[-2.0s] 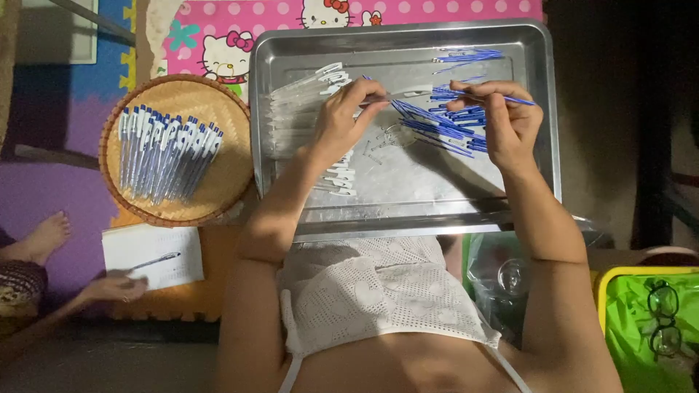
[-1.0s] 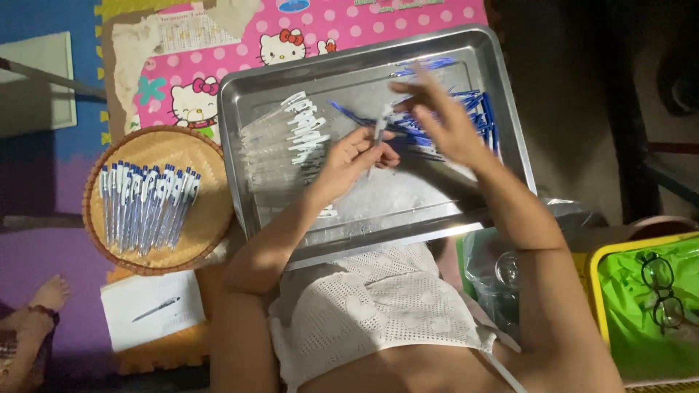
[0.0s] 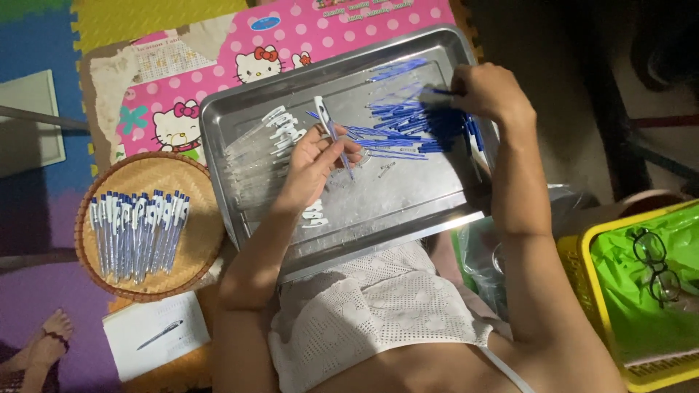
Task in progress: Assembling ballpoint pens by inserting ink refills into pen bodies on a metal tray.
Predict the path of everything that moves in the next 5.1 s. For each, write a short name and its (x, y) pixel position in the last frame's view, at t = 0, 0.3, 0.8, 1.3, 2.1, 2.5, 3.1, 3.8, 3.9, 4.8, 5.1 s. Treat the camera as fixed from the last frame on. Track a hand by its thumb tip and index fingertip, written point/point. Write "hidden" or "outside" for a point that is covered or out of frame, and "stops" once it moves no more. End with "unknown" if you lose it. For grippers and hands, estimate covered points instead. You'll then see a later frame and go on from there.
clear pen barrel with white clip: (332, 133) (335, 135) (340, 140) (359, 158) (381, 179) (380, 176) (375, 171) (374, 151) (373, 150) (365, 141) (367, 135)
blue pen plunger tube: (446, 92) (396, 121) (420, 107) (394, 138) (412, 128) (408, 133) (394, 134) (385, 120) (383, 119) (377, 112) (381, 112)
left hand: (340, 147)/(345, 132) (343, 142)/(346, 127) (347, 153)/(351, 136) (366, 178)/(373, 155) (381, 198)/(393, 180) (379, 197)/(390, 176) (378, 187)/(385, 170) (374, 170)/(371, 147) (375, 168)/(371, 146) (368, 152)/(369, 143) (362, 157)/(365, 140)
right hand: (457, 101)/(459, 91) (413, 123)/(403, 114) (427, 112)/(421, 102) (402, 136)/(399, 131) (425, 118)/(420, 109) (416, 125)/(413, 117) (390, 132)/(382, 133) (368, 153)/(370, 105) (366, 152)/(366, 108) (376, 119)/(354, 122) (360, 142)/(357, 123)

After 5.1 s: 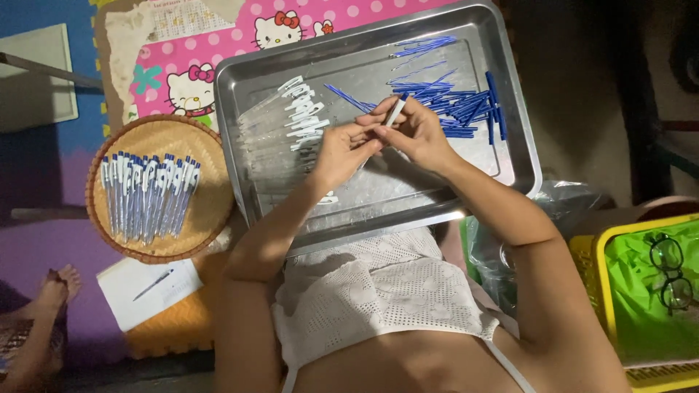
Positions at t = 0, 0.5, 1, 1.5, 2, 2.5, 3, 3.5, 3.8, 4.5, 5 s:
clear pen barrel with white clip: (388, 120) (388, 122) (381, 110) (118, 167) (108, 185) hidden hidden hidden hidden hidden hidden
blue pen plunger tube: (404, 97) (399, 93) (394, 89) (112, 144) hidden hidden hidden hidden hidden hidden hidden
thin blue ink refill: hidden hidden hidden hidden hidden hidden hidden (468, 33) (464, 32) (431, 65) (420, 99)
left hand: (381, 143)/(385, 125) (385, 140)/(384, 128) (375, 136)/(377, 117) (129, 185)/(113, 168) (157, 185)/(132, 167) (361, 96)/(365, 89) (343, 95)/(349, 92) (340, 120)/(333, 116) (348, 118)/(333, 114) (382, 145)/(369, 143) (370, 132)/(371, 117)
right hand: (380, 128)/(378, 107) (411, 94)/(381, 113) (365, 126)/(365, 93) (389, 97)/(385, 72) (412, 69)/(419, 55) (446, 73)/(448, 65) (449, 62)/(449, 58) (472, 40)/(474, 33) (467, 42)/(470, 35) (450, 61)/(446, 52) (439, 87)/(434, 82)

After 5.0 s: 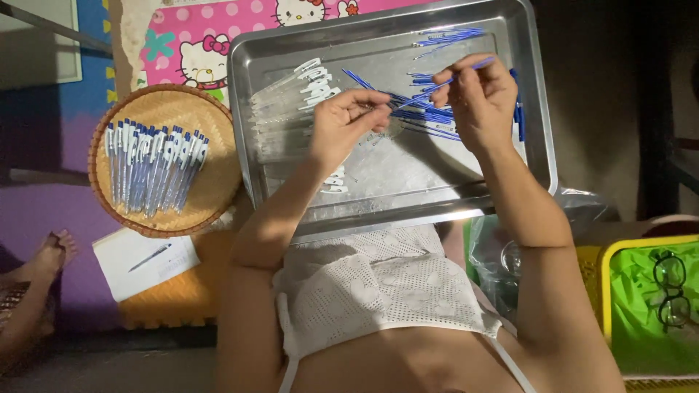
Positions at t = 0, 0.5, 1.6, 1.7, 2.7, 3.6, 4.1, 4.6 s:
thin blue ink refill: (442, 84) (440, 130) (418, 84) (433, 65) (417, 74) hidden hidden hidden
clear pen barrel with white clip: hidden hidden (286, 74) (286, 74) (337, 86) (370, 100) (345, 90) (355, 111)
left hand: (385, 115)/(387, 99) (372, 109)/(382, 100) (355, 96)/(348, 53) (308, 76)/(307, 55) (347, 89)/(348, 77) (366, 100)/(373, 86) (334, 88)/(358, 75) (342, 95)/(372, 87)
right hand: (464, 72)/(459, 66) (460, 132)/(458, 129) (435, 81)/(424, 81) (458, 64)/(449, 60) (439, 76)/(431, 69) (441, 80)/(452, 26) (448, 101)/(445, 96) (481, 110)/(476, 97)

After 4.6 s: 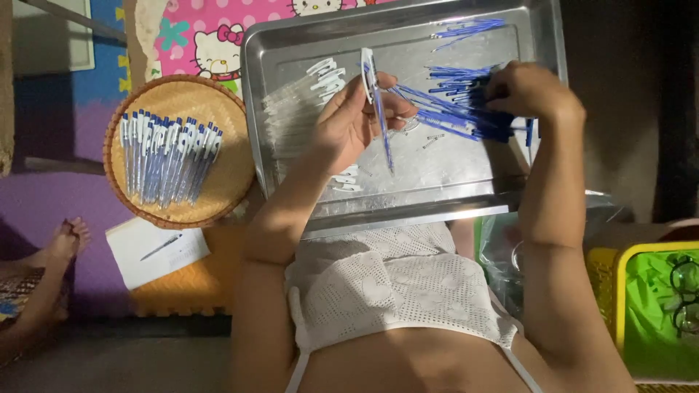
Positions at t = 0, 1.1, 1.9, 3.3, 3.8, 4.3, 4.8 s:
clear pen barrel with white clip: (376, 104) (405, 120) (433, 147) (436, 120) (445, 121) (450, 108) (305, 73)
blue pen plunger tube: hidden (448, 127) (477, 117) (458, 91) (471, 100) (471, 81) hidden
left hand: (360, 87)/(391, 79) (397, 107)/(420, 104) (421, 157)/(440, 145) (418, 139)/(432, 117) (421, 135)/(435, 117) (427, 137)/(442, 114) (285, 95)/(298, 69)
right hand: (496, 107)/(492, 94) (425, 135)/(422, 132) (475, 120)/(477, 111) (419, 128)/(414, 103) (486, 83)/(436, 126) (429, 115)/(430, 99) (476, 68)/(471, 48)

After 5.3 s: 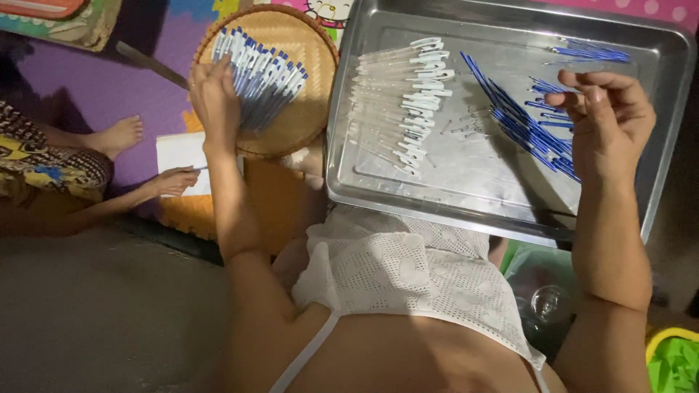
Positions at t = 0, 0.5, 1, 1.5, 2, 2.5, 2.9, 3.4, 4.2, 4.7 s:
thin blue ink refill: hidden hidden hidden hidden (618, 91) (601, 95) (593, 97) (591, 95) (612, 149) (581, 156)
small metal spring: hidden hidden hidden hidden hidden hidden hidden (449, 151) (512, 150) (513, 150)
left hand: (227, 71)/(227, 55) (230, 61)/(219, 43) (481, 120)/(477, 109) (477, 123)/(482, 122) (483, 124)/(487, 120) (485, 143)/(493, 133) (487, 136)/(486, 133) (444, 154)/(450, 142) (501, 154)/(510, 143) (505, 153)/(514, 143)
right hand: (593, 93)/(590, 78) (608, 84)/(615, 72) (624, 84)/(624, 76) (575, 102)/(573, 96) (602, 95)/(606, 86) (585, 102)/(590, 93) (576, 105)/(580, 95) (570, 104)/(575, 97) (592, 153)/(609, 143) (562, 156)/(568, 152)

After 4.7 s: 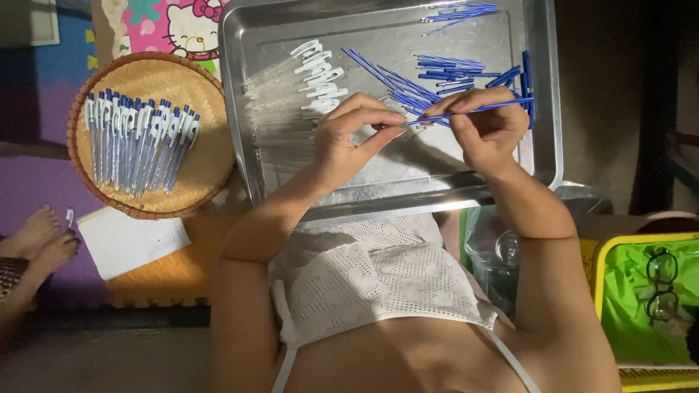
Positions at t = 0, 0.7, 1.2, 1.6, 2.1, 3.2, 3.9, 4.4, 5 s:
thin blue ink refill: (470, 111) (463, 40) (455, 48) (476, 51) (506, 48) (463, 50) hidden hidden hidden
small metal spring: (407, 124) (427, 45) (418, 55) (421, 63) (448, 64) hidden hidden hidden hidden
clear pen barrel with white clip: hidden hidden (289, 58) (372, 73) (389, 115) (400, 103) (361, 73) (366, 83) (398, 117)
left hand: (402, 128)/(404, 117) (288, 46)/(286, 29) (296, 65)/(293, 52) (369, 81)/(378, 65) (391, 121)/(400, 73) (395, 121)/(406, 88) (356, 78)/(360, 38) (363, 90)/(366, 49) (395, 124)/(407, 88)
right hand: (453, 116)/(458, 110) (463, 40)/(457, 37) (453, 48)/(451, 46) (463, 54)/(468, 35) (490, 55)/(497, 28) (433, 74)/outside (449, 97)/(442, 85) (473, 96)/(471, 80) (442, 113)/(444, 100)

